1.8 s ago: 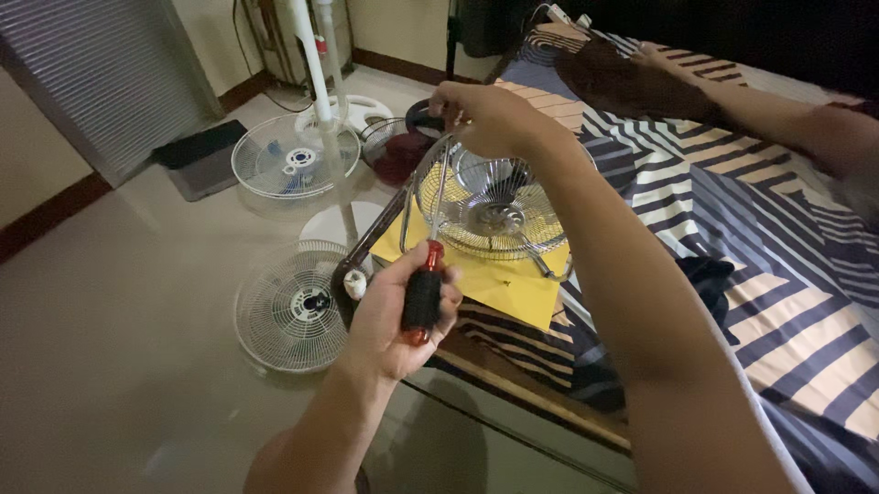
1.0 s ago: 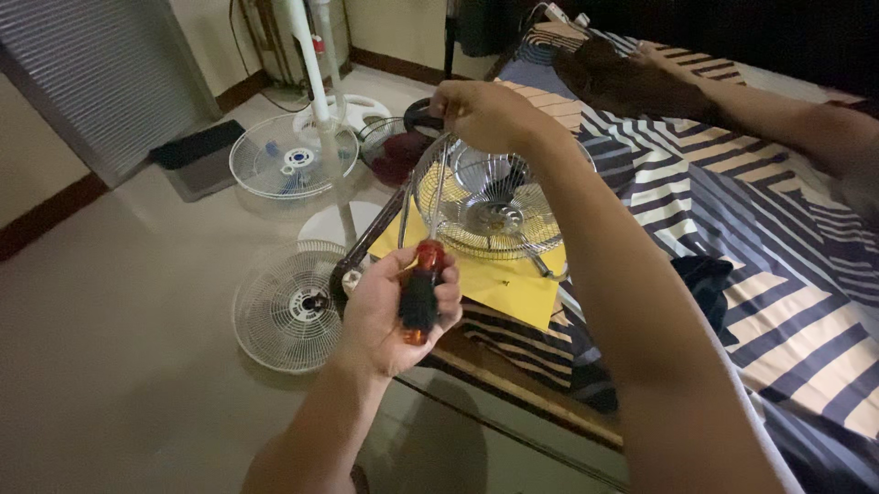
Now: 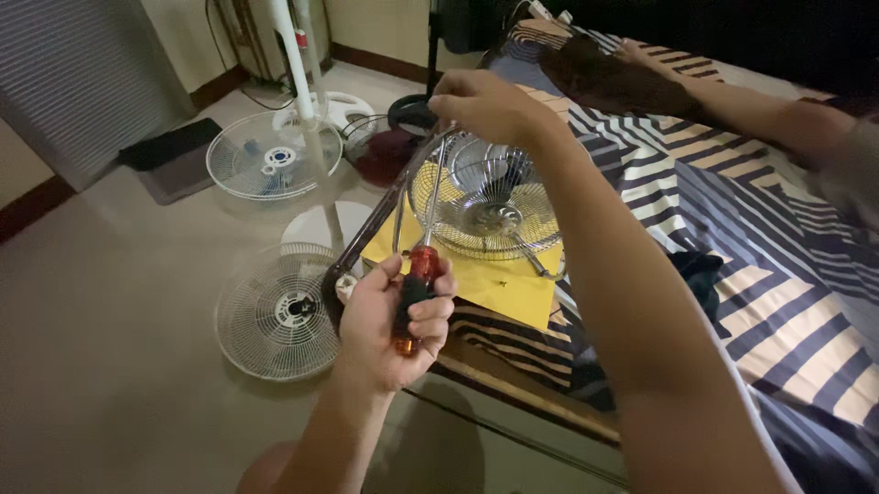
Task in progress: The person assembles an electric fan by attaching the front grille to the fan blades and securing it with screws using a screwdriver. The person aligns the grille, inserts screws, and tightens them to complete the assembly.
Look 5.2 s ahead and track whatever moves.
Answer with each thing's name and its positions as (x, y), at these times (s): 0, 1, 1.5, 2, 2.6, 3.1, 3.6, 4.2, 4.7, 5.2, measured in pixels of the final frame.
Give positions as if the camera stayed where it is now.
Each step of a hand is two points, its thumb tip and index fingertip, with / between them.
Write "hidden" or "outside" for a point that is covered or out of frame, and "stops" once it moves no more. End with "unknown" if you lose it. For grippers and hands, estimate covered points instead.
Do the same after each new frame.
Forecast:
red and black screwdriver: (424, 255) (433, 255) (436, 257) (436, 256) (437, 252) (449, 252) stops
left hand: (401, 255)/(434, 269) (409, 248)/(439, 270) (415, 252)/(442, 272) (415, 254)/(446, 266) (418, 251)/(448, 262) (427, 256)/(458, 269) (425, 261)/(462, 273) (434, 246)/(459, 269) (427, 249)/(458, 270) (430, 248)/(459, 260)

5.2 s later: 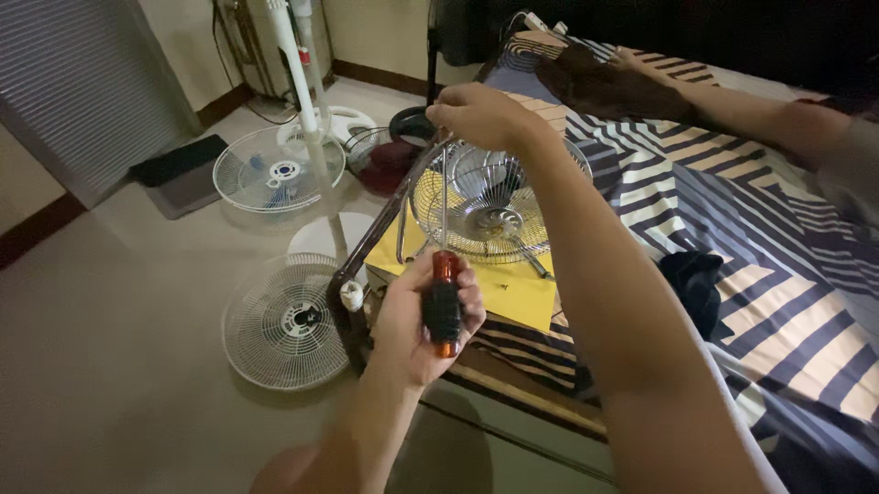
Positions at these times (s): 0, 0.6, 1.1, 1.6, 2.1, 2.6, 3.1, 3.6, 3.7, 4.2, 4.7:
red and black screwdriver: (445, 259) (441, 257) (442, 259) (445, 261) (428, 253) (432, 256) (437, 258) (427, 253) stops
left hand: (429, 254)/(457, 266) (423, 264)/(451, 274) (425, 275)/(452, 280) (425, 271)/(450, 284) (410, 265)/(434, 271) (414, 258)/(439, 274) (424, 262)/(447, 267) (403, 244)/(431, 267) (406, 250)/(434, 264) (411, 243)/(444, 238) (421, 241)/(443, 237)

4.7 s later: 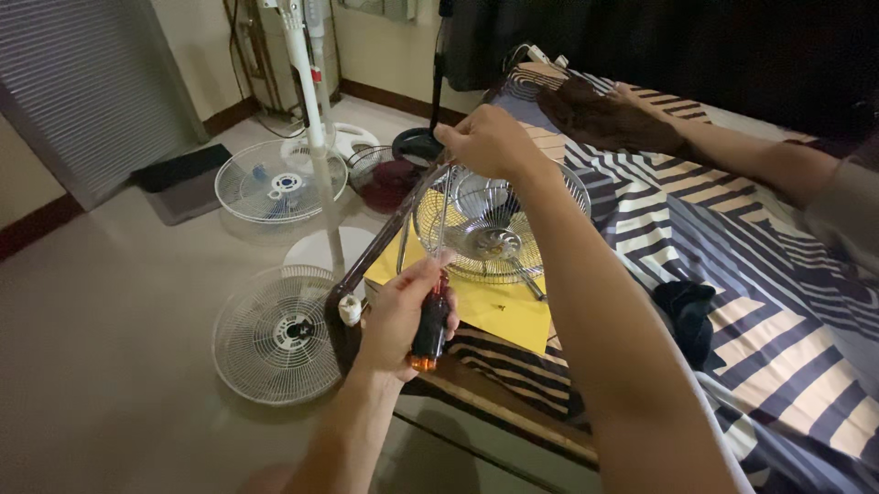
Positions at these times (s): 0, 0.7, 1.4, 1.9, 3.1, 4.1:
red and black screwdriver: (439, 276) (426, 280) (425, 269) (436, 231) (491, 264) (642, 310)
chrome desk fan with wire grille: (493, 222) (494, 224) (499, 226) (501, 225) (504, 214) (527, 228)
left hand: (433, 262)/(453, 259) (421, 264)/(453, 268) (411, 249)/(439, 240) (444, 268)/(434, 232) (505, 271)/(520, 265) (586, 178)/(579, 179)
right hand: (438, 130)/(448, 151) (436, 134)/(452, 154) (438, 142)/(457, 156) (437, 140)/(459, 161) (509, 336)/(514, 308) (641, 343)/(655, 330)

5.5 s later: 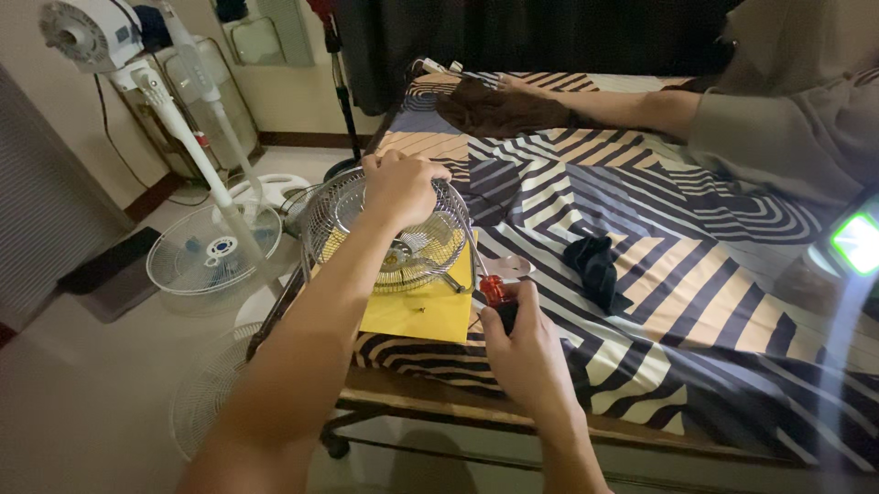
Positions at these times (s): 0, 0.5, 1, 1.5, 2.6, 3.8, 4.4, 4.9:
red and black screwdriver: (489, 281) (488, 280) (486, 281) (483, 278) (470, 283) stops
right hand: (487, 309)/(501, 296) (496, 303)/(505, 297) (485, 306)/(505, 295) (511, 292)/(488, 296) (486, 286)/(467, 298) (486, 274)/(466, 293) (488, 273)/(467, 287) (478, 275)/(454, 283)

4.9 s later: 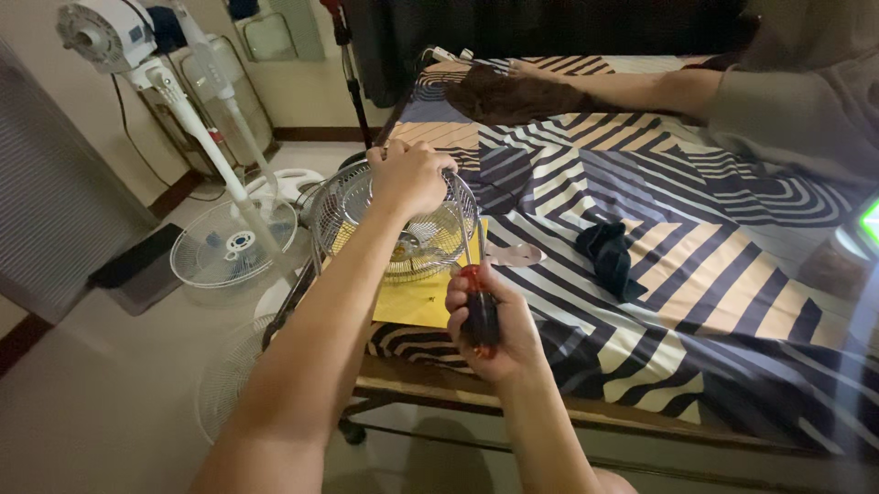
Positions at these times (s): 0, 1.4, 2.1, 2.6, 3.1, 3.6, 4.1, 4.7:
red and black screwdriver: (472, 272) (481, 273) (323, 312) (306, 281) (310, 263) (317, 294) (370, 298) (368, 295)
chrome desk fan with wire grille: (396, 220) (392, 221) (388, 214) (386, 218) (385, 215) (378, 212) stops
left hand: (432, 180)/(454, 171) (426, 175)/(434, 165) (349, 318)/(353, 326) (324, 278)/(325, 283) (330, 271)/(325, 265) (338, 299)/(337, 308) (393, 307)/(389, 312) (393, 306)/(390, 306)
right hand: (485, 263)/(460, 271) (484, 281)/(464, 278) (455, 289)/(461, 279) (458, 298)/(472, 276) (433, 315)/(438, 301) (428, 306)/(435, 304) (465, 286)/(468, 285) (451, 264)/(448, 267)

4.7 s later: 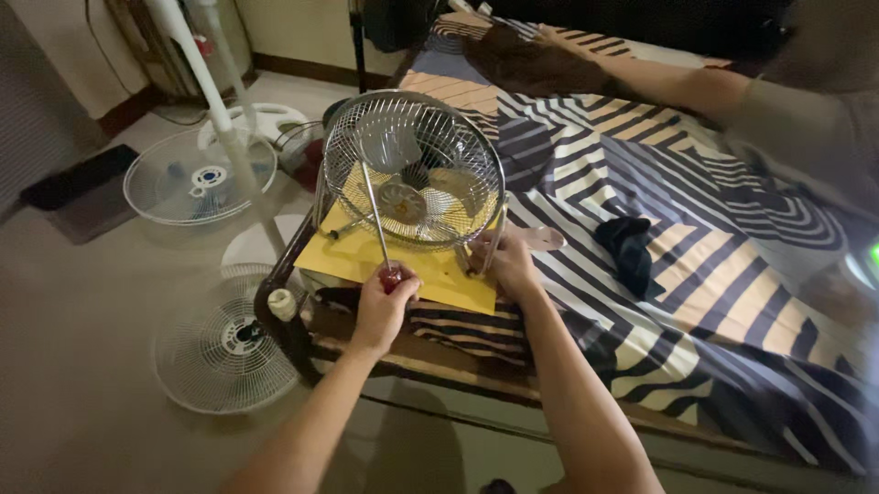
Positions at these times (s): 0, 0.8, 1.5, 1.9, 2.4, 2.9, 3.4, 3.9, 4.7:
red and black screwdriver: (387, 265) (385, 265) (382, 104) (396, 105) stops
chrome desk fan with wire grille: (413, 172) (420, 185) stops
left hand: (413, 280)/(409, 279) (407, 271)/(404, 275) (377, 112)/(376, 90) (406, 124)/(405, 111) (407, 128)/(404, 110) (405, 127)/(409, 108) (405, 128)/(407, 108) (407, 129)/(411, 113) (406, 132)/(404, 100)
right hand: (473, 242)/(469, 245) (468, 280)/(465, 279) (465, 251)/(465, 248) (466, 242)/(465, 239) (464, 237)/(465, 238) (464, 239)/(461, 246) stops

